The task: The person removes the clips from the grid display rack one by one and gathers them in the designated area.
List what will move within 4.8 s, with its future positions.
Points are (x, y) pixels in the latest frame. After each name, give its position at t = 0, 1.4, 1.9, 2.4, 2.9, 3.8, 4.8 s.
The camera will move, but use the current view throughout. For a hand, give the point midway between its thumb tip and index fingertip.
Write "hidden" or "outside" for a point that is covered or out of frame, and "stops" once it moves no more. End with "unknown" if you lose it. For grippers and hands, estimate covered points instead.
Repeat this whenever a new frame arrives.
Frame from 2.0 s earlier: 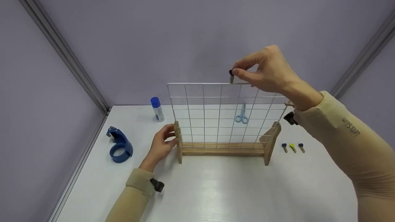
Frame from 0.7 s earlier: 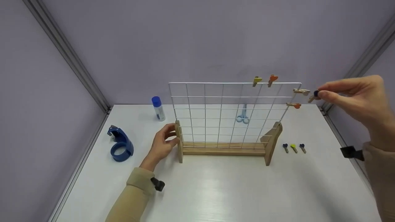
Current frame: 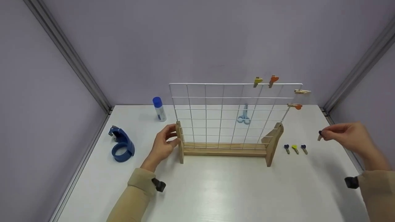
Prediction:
dark blue heart wooden clip: (320, 135) (311, 149) stops
right hand: (321, 131) (312, 147) (313, 145) (317, 133) (313, 112) (298, 74) (258, 80)

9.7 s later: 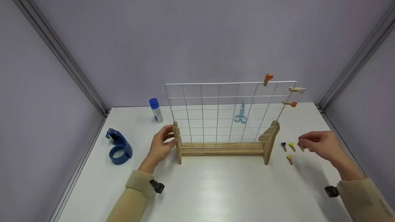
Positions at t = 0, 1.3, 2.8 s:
orange heart wooden clip: (268, 79) (268, 79) (279, 80)
right hand: (298, 138) (294, 77) (280, 78)

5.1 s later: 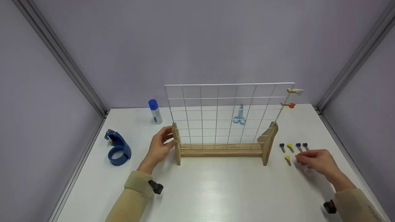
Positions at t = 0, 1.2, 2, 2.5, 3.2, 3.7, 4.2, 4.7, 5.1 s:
white heart wooden clip: (295, 91) (295, 91) (295, 91) (295, 91) (295, 91) (300, 90) (307, 99) (310, 107) (311, 123)
right hand: (295, 155) (300, 152) (303, 127) (302, 103) (296, 91) (301, 90) (309, 96) (311, 103) (310, 119)

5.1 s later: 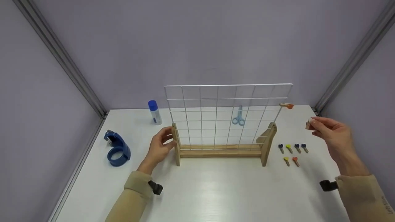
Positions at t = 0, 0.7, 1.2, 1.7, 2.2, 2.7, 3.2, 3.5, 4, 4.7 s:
white heart wooden clip: (309, 123) (305, 155) (304, 161) stops
right hand: (308, 120) (304, 150) (303, 155) (304, 156) (306, 151) (302, 138) (299, 123) (296, 117) (288, 108) (288, 105)

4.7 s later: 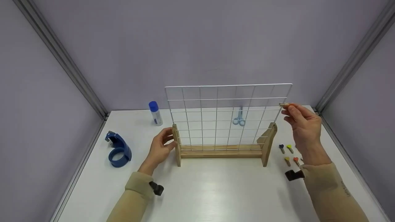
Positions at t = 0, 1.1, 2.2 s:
orange heart wooden clip: (286, 105) (299, 120) (313, 156)
right hand: (288, 105) (299, 115) (312, 153)

